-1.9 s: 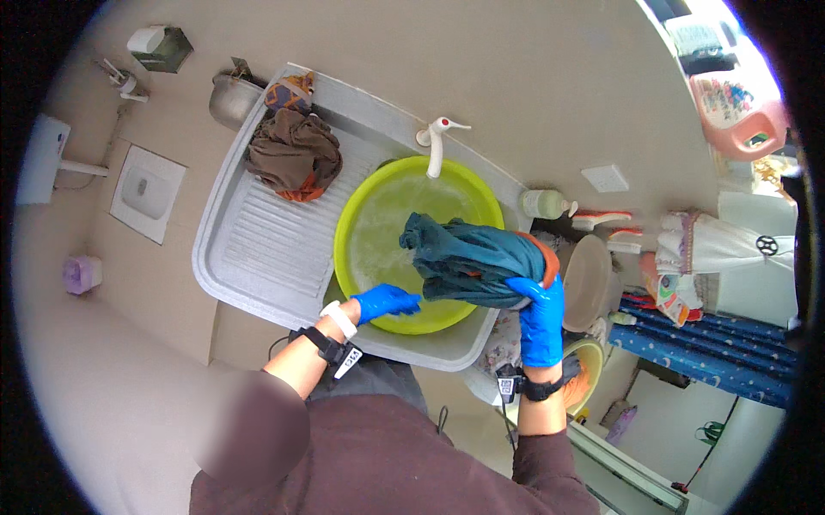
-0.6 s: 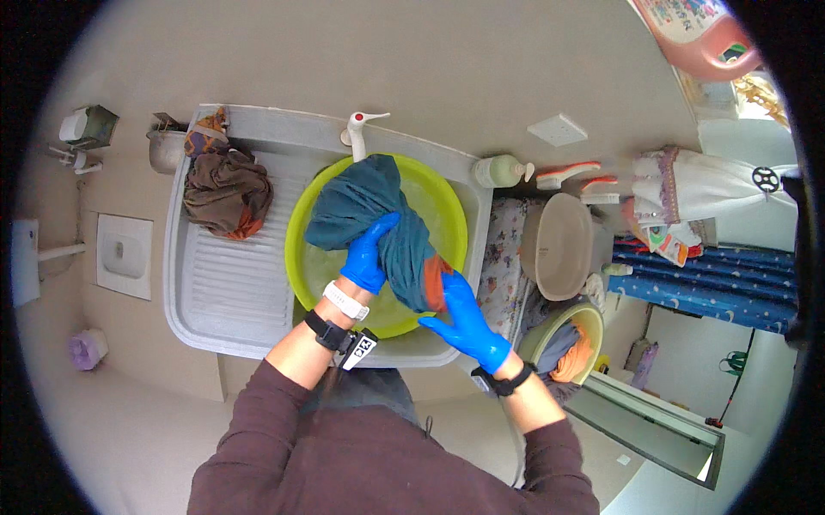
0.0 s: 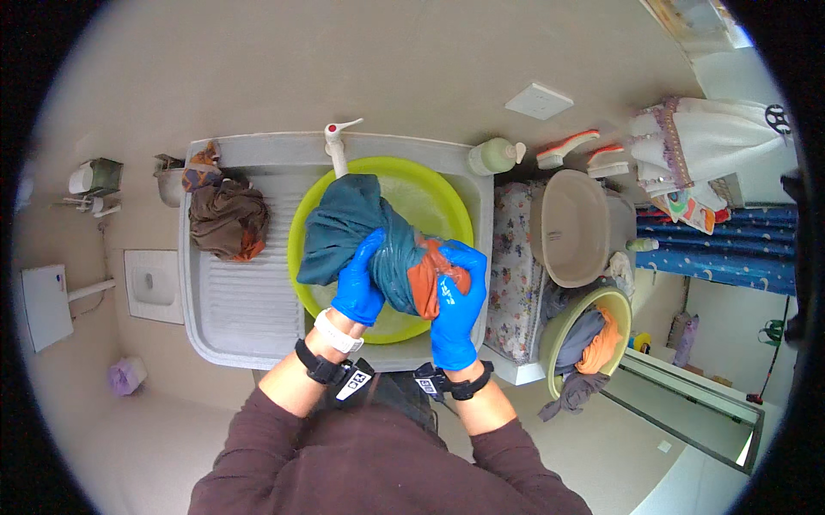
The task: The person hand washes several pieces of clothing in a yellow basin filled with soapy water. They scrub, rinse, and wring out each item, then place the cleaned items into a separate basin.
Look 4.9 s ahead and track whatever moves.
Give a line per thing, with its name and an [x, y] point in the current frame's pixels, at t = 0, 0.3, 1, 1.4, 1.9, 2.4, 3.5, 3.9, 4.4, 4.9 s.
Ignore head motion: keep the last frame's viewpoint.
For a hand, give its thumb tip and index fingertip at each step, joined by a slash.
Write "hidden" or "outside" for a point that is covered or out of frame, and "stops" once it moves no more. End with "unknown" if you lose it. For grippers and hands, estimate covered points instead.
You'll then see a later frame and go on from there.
teal garment with orange trim: [380, 247] [373, 240] [394, 264] [401, 284] [421, 283] [416, 287] [396, 303] [390, 286] [399, 302] [375, 284]
left hand: [378, 238]/[382, 224] [383, 238]/[387, 229] [418, 276]/[418, 268] [364, 240]/[384, 257] [329, 246]/[366, 225] [406, 242]/[398, 222] [385, 334]/[412, 253] [397, 273]/[391, 249] [412, 366]/[440, 342] [323, 244]/[327, 243]
right hand: [437, 276]/[447, 253] [422, 286]/[422, 260] [428, 274]/[416, 260] [423, 282]/[391, 295] [434, 303]/[424, 315] [408, 298]/[401, 285] [393, 314]/[384, 283] [391, 289]/[382, 259] [409, 274]/[372, 272] [423, 292]/[425, 258]

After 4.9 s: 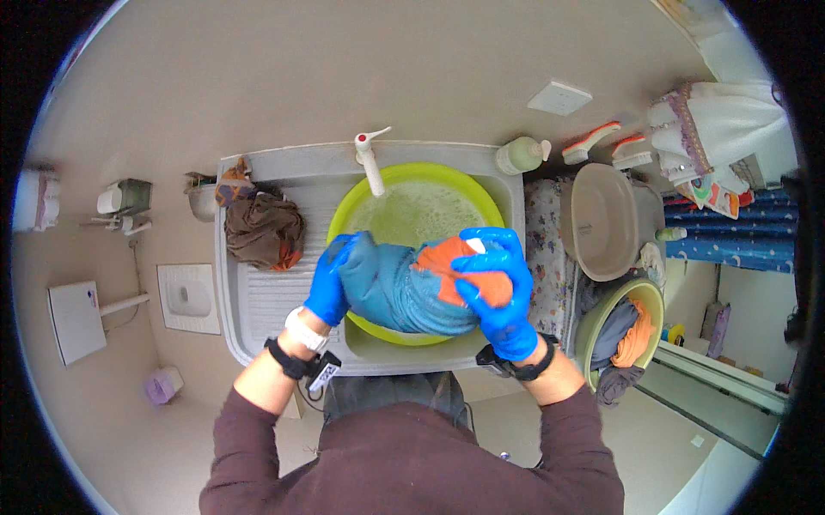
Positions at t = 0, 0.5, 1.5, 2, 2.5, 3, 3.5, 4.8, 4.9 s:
teal garment with orange trim: [415, 286] [416, 294] [471, 292] [527, 289] [271, 299] [255, 313] [242, 305] hidden hidden
beige plastic basin: [601, 221] [601, 221] [601, 221] [601, 221] [580, 237] [457, 251] [416, 260] [410, 276] [396, 278]
left hand: [362, 250]/[366, 249] [454, 261]/[452, 252] [396, 235]/[406, 234] [459, 235]/[474, 239] [198, 322]/[231, 298] [197, 331]/[221, 311] [180, 325]/[204, 301] unknown
right hand: [462, 291]/[462, 259] [401, 390]/[403, 385] [509, 282]/[518, 268] [603, 297]/[570, 285] [565, 292]/[563, 280] [481, 300]/[500, 267] [428, 307]/[426, 300] [418, 332]/[404, 332] [431, 330]/[418, 323]

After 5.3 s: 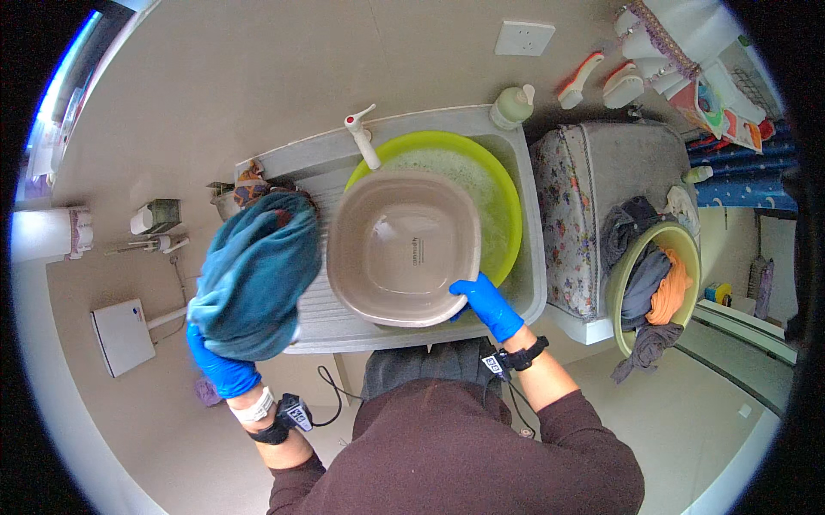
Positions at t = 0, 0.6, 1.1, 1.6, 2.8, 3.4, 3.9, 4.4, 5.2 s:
teal garment with orange trim: [258, 276] [570, 213] [620, 168] stops
beige plastic basin: [404, 248] [513, 205] [618, 162] [618, 169] stops
brown garment with orange trim: [297, 194] [297, 194] [297, 194] [283, 225] [433, 223] [431, 254] [424, 246] [435, 235] [429, 215]
left hand: [193, 313]/[208, 287] [502, 300]/[523, 230] [279, 243]/[253, 240] [283, 239]/[264, 236] [425, 268]/[417, 238] [416, 269]/[411, 259] [409, 259]/[406, 243] [382, 276]/[372, 249] [411, 233]/[416, 220]
right hand: [453, 287]/[446, 277] [530, 270]/[523, 261] [621, 211]/[613, 199] [546, 251]/[534, 246] [422, 270]/[436, 228] [439, 239]/[440, 235] [462, 244]/[459, 237] [528, 220]/[516, 209] [470, 232]/[467, 219]

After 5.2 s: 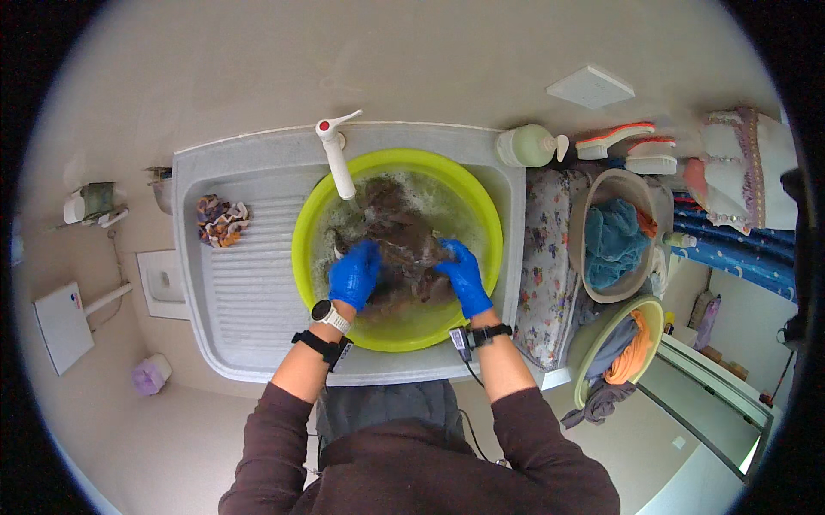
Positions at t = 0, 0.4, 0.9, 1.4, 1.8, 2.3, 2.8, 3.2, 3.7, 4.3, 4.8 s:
brown garment with orange trim: [400, 245] [408, 280] [397, 278] [399, 286] [386, 291] [401, 281] [416, 270] [392, 275] [409, 266] [388, 285] [404, 273]
left hand: [376, 260]/[382, 245] [384, 235]/[402, 215] [351, 272]/[357, 262] [343, 286]/[368, 270] [324, 302]/[329, 261] [366, 242]/[364, 224] [366, 222]/[388, 223] [356, 237]/[356, 229] [353, 233]/[375, 232] [359, 273]/[344, 245] [328, 309]/[323, 300]
right hand: [440, 265]/[439, 248] [475, 302]/[460, 287] [431, 282]/[429, 253] [425, 248]/[431, 224] [438, 278]/[438, 247] [399, 251]/[406, 220] [376, 280]/[380, 250] [395, 235]/[402, 213] [357, 288]/[358, 265] [428, 250]/[418, 224] [522, 241]/[524, 210]

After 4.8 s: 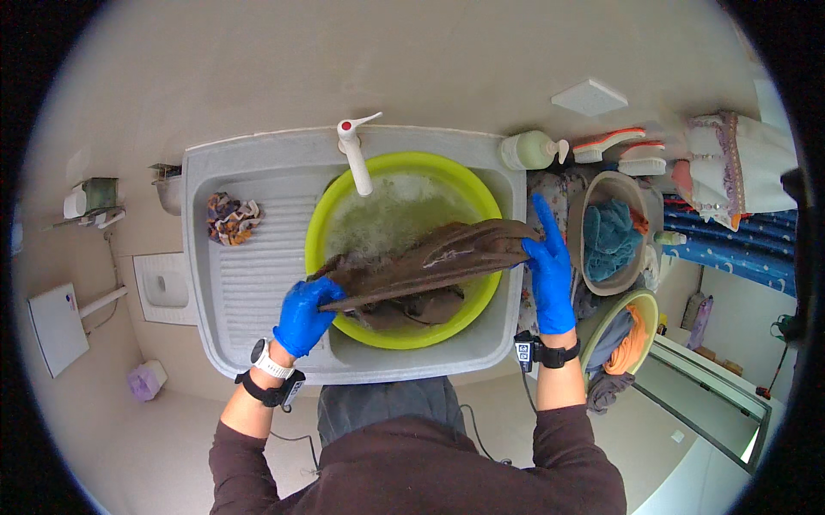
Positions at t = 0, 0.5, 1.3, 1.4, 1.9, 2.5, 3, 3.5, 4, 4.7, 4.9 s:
brown garment with orange trim: [419, 268] [406, 277] [401, 268] [402, 282] [409, 275] [395, 287] [393, 278] [398, 277] [392, 286] [391, 274] [389, 283]
left hand: [341, 305]/[336, 296] [384, 269]/[375, 260] [368, 242]/[354, 222] [372, 248]/[363, 225] [364, 240]/[380, 228] [357, 240]/[366, 234] [345, 257]/[354, 255] [368, 267]/[365, 238] [350, 249]/[339, 234] [348, 251]/[366, 245] [340, 254]/[349, 250]
right hand: [528, 236]/[529, 208] [435, 244]/[447, 223] [430, 228]/[439, 207] [416, 245]/[424, 219] [363, 270]/[374, 251] [392, 250]/[394, 234] [405, 224]/[406, 211] [387, 280]/[387, 257] [394, 249]/[401, 233] [385, 231]/[394, 223] [377, 243]/[384, 225]

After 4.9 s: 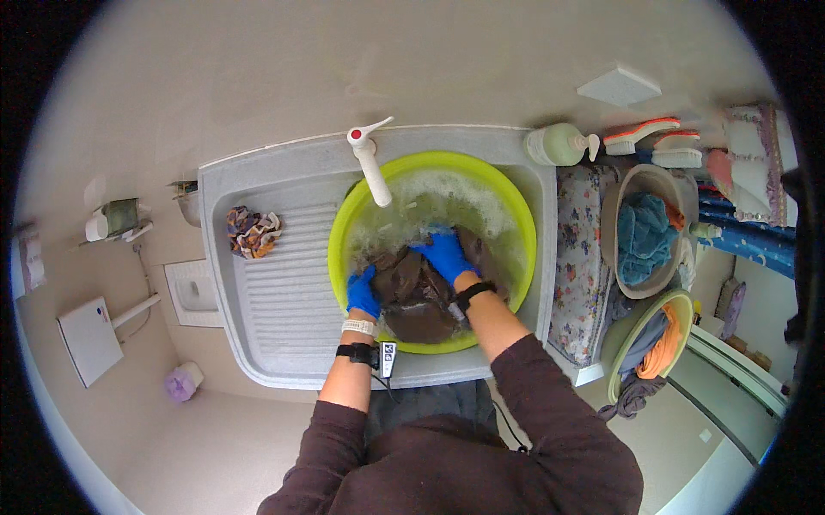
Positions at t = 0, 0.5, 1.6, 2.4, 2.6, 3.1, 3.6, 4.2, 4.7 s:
brown garment with orange trim: [418, 286] [445, 271] [428, 281] [419, 272] [424, 286] [439, 261] [427, 288] [420, 281] [438, 268]
left hand: [367, 259]/[376, 253] [387, 256]/[404, 250] [359, 261]/[374, 255] [338, 274]/[339, 253] [406, 257]/[391, 240] [391, 236]/[408, 231] [375, 248]/[387, 238] [364, 264]/[381, 258] [382, 255]/[404, 242]
right hand: [404, 246]/[410, 227] [388, 254]/[402, 250] [382, 257]/[390, 248] [463, 223]/[463, 200] [441, 240]/[446, 216] [394, 283]/[403, 264] [408, 247]/[410, 231] [428, 233]/[438, 216] [387, 297]/[392, 272]

